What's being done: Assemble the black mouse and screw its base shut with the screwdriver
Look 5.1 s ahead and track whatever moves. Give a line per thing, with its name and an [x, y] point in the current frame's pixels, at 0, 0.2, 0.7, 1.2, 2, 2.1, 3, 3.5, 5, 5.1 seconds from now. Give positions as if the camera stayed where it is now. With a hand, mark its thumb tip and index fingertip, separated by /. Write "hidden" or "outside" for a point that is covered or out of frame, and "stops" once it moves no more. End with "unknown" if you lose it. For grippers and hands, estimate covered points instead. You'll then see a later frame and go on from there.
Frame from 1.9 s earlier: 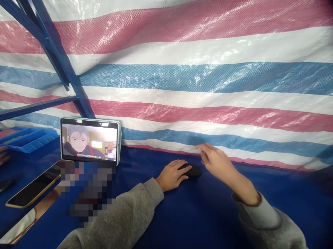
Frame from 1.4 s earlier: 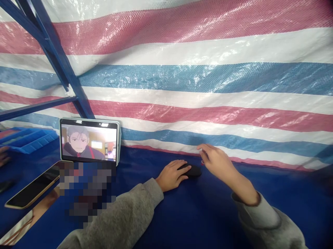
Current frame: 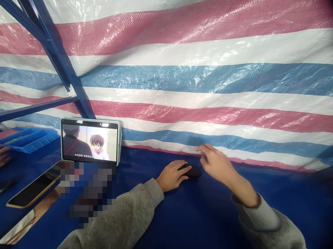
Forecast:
black computer mouse: hidden [191, 171] [191, 171] [192, 170] [189, 170] [188, 170] [187, 174] [187, 172] [187, 165] [187, 165]
small screwdriver with clear and red handle: [202, 156] [202, 155] [202, 155] [202, 155] [202, 162] [199, 169] [182, 194] stops
right hand: [204, 155]/[196, 151] [204, 156]/[196, 151] [205, 156]/[196, 151] [203, 152]/[196, 148] [203, 156]/[196, 152] [202, 165]/[195, 160] [190, 179]/[187, 166] [190, 177]/[188, 166] [195, 168]/[191, 162] [195, 168]/[191, 163]

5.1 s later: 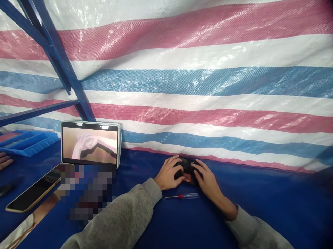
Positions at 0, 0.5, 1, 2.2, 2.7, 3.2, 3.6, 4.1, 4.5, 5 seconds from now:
small green and brown circuit board: [187, 177] [191, 170] [191, 165] [191, 167] [189, 164] [189, 165] [190, 165] [190, 168] [190, 171] [186, 175]
left hand: [183, 178]/[184, 173] [188, 172]/[190, 166] [184, 169]/[188, 159] [188, 172]/[188, 160] [186, 168]/[185, 158] [186, 168]/[185, 157] [186, 169]/[187, 160] [188, 172]/[187, 161] [187, 174]/[186, 167] [184, 174]/[183, 171]
right hand: [195, 170]/[191, 165] [199, 170]/[195, 161] [195, 169]/[194, 161] [198, 170]/[194, 173] [195, 172]/[195, 160] [195, 171]/[195, 160] [196, 171]/[195, 163] [197, 169]/[195, 177] [199, 169]/[197, 178] [201, 168]/[196, 171]

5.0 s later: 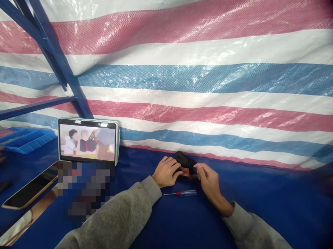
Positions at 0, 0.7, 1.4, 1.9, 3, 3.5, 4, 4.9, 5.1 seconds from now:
black computer mouse: [186, 164] [186, 164] [186, 164] [186, 165] [185, 170] [185, 170] [185, 171] [185, 169] [184, 166]
left hand: [182, 172]/[181, 168] [184, 173]/[181, 169] [183, 174]/[181, 170] [184, 172]/[184, 163] [185, 182]/[184, 154] [185, 182]/[184, 155] [185, 182]/[185, 157] [184, 172]/[182, 156] [183, 169]/[183, 158]
right hand: [199, 166]/[194, 169] [199, 166]/[194, 168] [196, 167]/[193, 163] [197, 163]/[195, 162] [190, 175]/[185, 162] [190, 177]/[184, 164] [190, 177]/[183, 165] [191, 174]/[186, 160] [191, 169]/[187, 160]

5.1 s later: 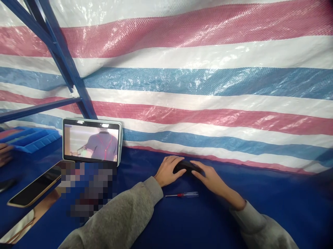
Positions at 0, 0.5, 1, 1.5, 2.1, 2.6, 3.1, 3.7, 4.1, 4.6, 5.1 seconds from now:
small screwdriver with clear and red handle: [182, 195] [182, 195] [182, 195] [188, 164] [192, 158] stops
left hand: [185, 171]/[185, 159] [188, 177]/[190, 165] [186, 171]/[189, 164] [182, 165]/[185, 166] [185, 166]/[183, 166] [183, 166]/[182, 167] [183, 168]/[182, 168] [183, 166]/[184, 166] [182, 166]/[184, 165] [182, 167]/[184, 165] [182, 166]/[182, 159]
right hand: [193, 171]/[189, 162] [196, 166]/[193, 163] [200, 197]/[196, 194] [193, 157]/[194, 161] [200, 153]/[201, 153] [199, 153]/[200, 154] [199, 156]/[199, 157] stops

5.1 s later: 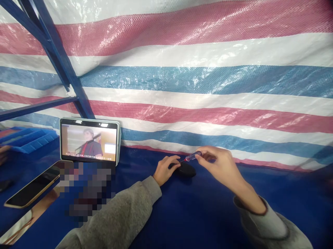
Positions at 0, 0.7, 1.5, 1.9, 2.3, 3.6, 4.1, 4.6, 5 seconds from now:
small screwdriver with clear and red handle: [189, 158] [189, 159] [200, 159] [200, 160] [199, 160] [200, 161] [200, 162] [199, 162] [198, 157]
left hand: [180, 164]/[180, 158] [183, 168]/[184, 158] [187, 178]/[190, 168] stops
right hand: [197, 155]/[195, 156] [196, 155]/[194, 156] [205, 153]/[204, 159] [203, 153]/[202, 159] [203, 153]/[202, 159] [202, 157]/[201, 160] [197, 151]/[197, 155] [196, 151]/[197, 156] [196, 153]/[196, 152]

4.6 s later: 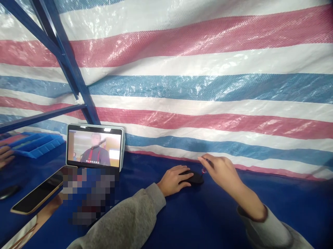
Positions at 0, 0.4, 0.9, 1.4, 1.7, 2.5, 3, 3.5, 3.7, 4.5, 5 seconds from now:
black computer mouse: [194, 178] [193, 179] [200, 182] [197, 179] stops
small screwdriver with clear and red handle: [204, 169] [203, 164] [211, 173] [209, 170] stops
left hand: [192, 186]/[194, 174] [192, 186]/[194, 175] [196, 191]/[200, 179] [195, 188]/[198, 177] stops
right hand: [201, 158]/[202, 162] [201, 160]/[200, 158] [209, 163]/[208, 166] [205, 161]/[205, 162] [208, 162]/[203, 160] [208, 163]/[206, 165] [208, 163]/[205, 162] [206, 162]/[207, 163] [207, 163]/[203, 161] [205, 163]/[205, 163] [206, 162]/[206, 163]

